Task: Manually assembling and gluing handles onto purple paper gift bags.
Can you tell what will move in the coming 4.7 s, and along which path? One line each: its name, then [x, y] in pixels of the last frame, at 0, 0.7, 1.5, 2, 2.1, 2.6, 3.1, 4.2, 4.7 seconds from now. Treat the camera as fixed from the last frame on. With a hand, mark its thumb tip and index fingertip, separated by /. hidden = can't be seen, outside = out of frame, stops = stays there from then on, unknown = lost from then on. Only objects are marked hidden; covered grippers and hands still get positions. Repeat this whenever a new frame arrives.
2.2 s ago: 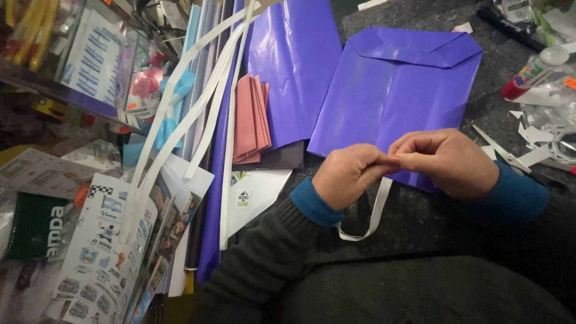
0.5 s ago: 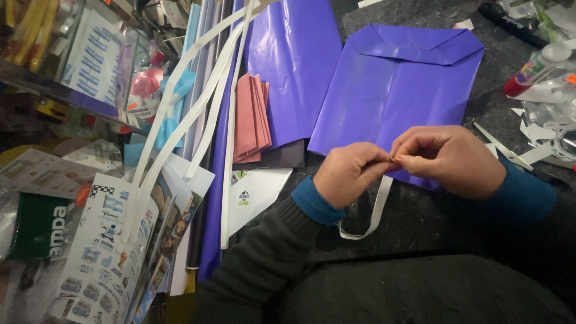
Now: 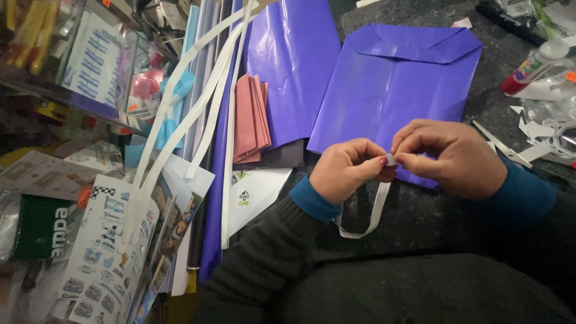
purple paper gift bag with white handles: [396, 101] [396, 101] [396, 101] [396, 101] [396, 101] [396, 101] [399, 101] [407, 92] [412, 95]
white adhesive strip: [390, 159] [394, 151] [404, 162] [416, 179] [426, 173] [463, 147] [467, 154] [439, 121] [451, 120]
left hand: [382, 159]/[388, 160] [376, 152]/[381, 157] [385, 162]/[388, 170] [395, 173]/[397, 182] [388, 170]/[393, 177] [331, 164]/[352, 144] [341, 159]/[351, 143] [334, 137]/[341, 127] [349, 143]/[346, 140]
right hand: [404, 161]/[402, 164] [476, 111]/[471, 128] [564, 134]/[556, 117] [439, 191]/[442, 184] [442, 185]/[451, 177] [488, 159]/[494, 150] [493, 170]/[498, 162] [437, 184]/[452, 130] [442, 189]/[464, 134]

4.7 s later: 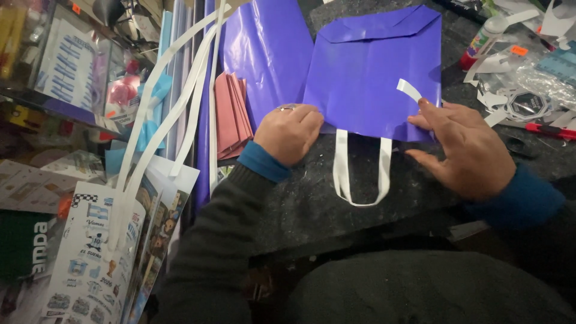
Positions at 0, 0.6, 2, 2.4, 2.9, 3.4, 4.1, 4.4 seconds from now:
purple paper gift bag with white handles: [376, 75] [383, 77] [400, 65] [397, 66] [397, 72] [397, 71] [396, 64] [392, 64]
white adhesive strip: [409, 90] [407, 126] [515, 176] [394, 163] [353, 152] [354, 156] hidden hidden
left hand: [320, 125]/[316, 122] [340, 124]/[332, 128] [384, 111]/[383, 105] [386, 111]/[385, 108] [384, 120]/[388, 116] [387, 123]/[389, 119] [382, 113]/[383, 106] [380, 115]/[382, 109]
right hand: [411, 158]/[422, 100] [425, 211]/[414, 133] [439, 214]/[459, 167] [410, 224]/[411, 170] [401, 233]/[368, 148] [395, 229]/[366, 154] [412, 157]/[412, 139] [398, 133]/[391, 135]

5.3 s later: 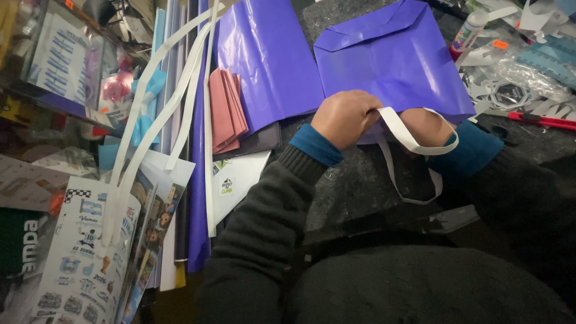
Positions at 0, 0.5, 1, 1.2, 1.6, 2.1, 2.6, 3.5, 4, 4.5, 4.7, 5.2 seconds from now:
purple paper gift bag with white handles: [390, 63] [389, 62] [390, 62] [389, 61] [390, 62] [388, 61] [390, 64] [394, 65] [395, 61] [381, 62] [376, 65] [373, 69]
white paper scrap: hidden hidden hidden hidden hidden hidden hidden hidden hidden [498, 111] [487, 113] [497, 100]
left hand: [379, 111]/[383, 108] [379, 112]/[383, 107] [378, 112]/[382, 108] [378, 112]/[382, 108] [379, 112]/[383, 108] [379, 112]/[386, 107] [379, 115]/[384, 111] [384, 120]/[386, 117] [389, 123]/[385, 123] [366, 121]/[365, 121] [362, 124]/[361, 126] [347, 135]/[357, 124]
right hand: [415, 155]/[409, 151] [420, 167]/[414, 160] [404, 152]/[399, 144] [395, 139]/[390, 131] [394, 140]/[389, 130] [405, 158]/[400, 141] [403, 163]/[397, 143] [363, 169]/[369, 145] [369, 180]/[375, 149] [502, 146]/[495, 135] [498, 111]/[512, 107] [513, 93]/[513, 94]

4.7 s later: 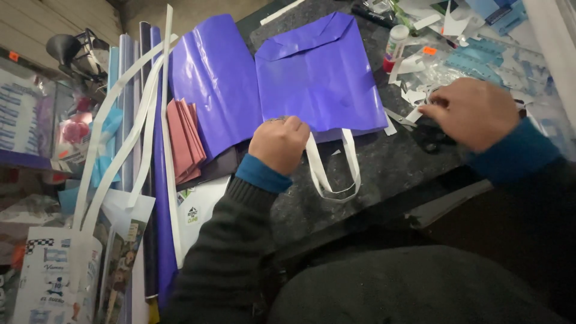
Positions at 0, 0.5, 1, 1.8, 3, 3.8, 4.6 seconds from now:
white paper scrap: [416, 113] [419, 101] [389, 122] hidden hidden hidden hidden
white adhesive strip: [389, 126] [389, 126] [385, 123] [378, 118] [318, 139] [302, 131] [308, 137]
left hand: [301, 135]/[300, 137] [285, 148]/[292, 136] [377, 134]/[389, 121] [256, 174]/[259, 173] [311, 137]/[314, 130] [301, 138]/[308, 136] [308, 142]/[317, 145]
right hand: [424, 111]/[438, 106] [431, 94]/[433, 94] [406, 129]/[397, 122] [389, 133]/[385, 122] [328, 136]/[320, 134] [316, 141]/[304, 129] [320, 144]/[312, 140]

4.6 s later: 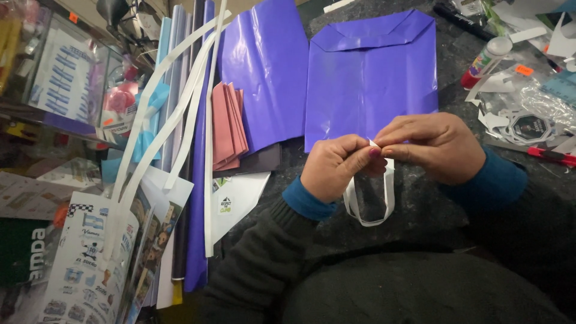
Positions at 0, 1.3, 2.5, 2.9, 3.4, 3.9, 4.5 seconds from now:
white adhesive strip: [373, 144] [374, 143] [370, 149] [372, 151] [396, 127] [391, 156] [402, 154]
left hand: [373, 150]/[381, 153] [370, 149]/[381, 152] [370, 151]/[367, 152] [371, 155]/[372, 153] [309, 189]/[309, 186] [353, 159]/[365, 174] [376, 151]/[378, 154]
right hand: [388, 154]/[378, 148] [390, 152]/[379, 147] [381, 161]/[373, 151] [384, 154]/[377, 151] [418, 118]/[411, 121] [410, 142]/[399, 147] [430, 149]/[407, 145]

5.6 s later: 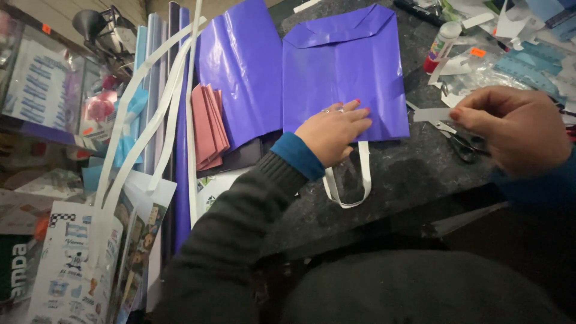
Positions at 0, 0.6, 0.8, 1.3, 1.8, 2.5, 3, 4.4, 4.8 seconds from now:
white adhesive strip: [433, 114] [433, 131] [433, 129] [410, 133] [364, 129] [358, 131] hidden hidden hidden
left hand: [347, 149]/[370, 120] [361, 142]/[365, 128] [365, 127]/[367, 121] [368, 101]/[369, 100] [369, 103]/[366, 103] [365, 101]/[366, 100] stops
right hand: [461, 113]/[458, 119] [458, 131]/[457, 138] [461, 127]/[456, 135] [434, 136]/[430, 143] [382, 143]/[377, 136] [371, 139]/[370, 126] [371, 139]/[374, 139] [374, 130]/[385, 125] [375, 139]/[376, 130]

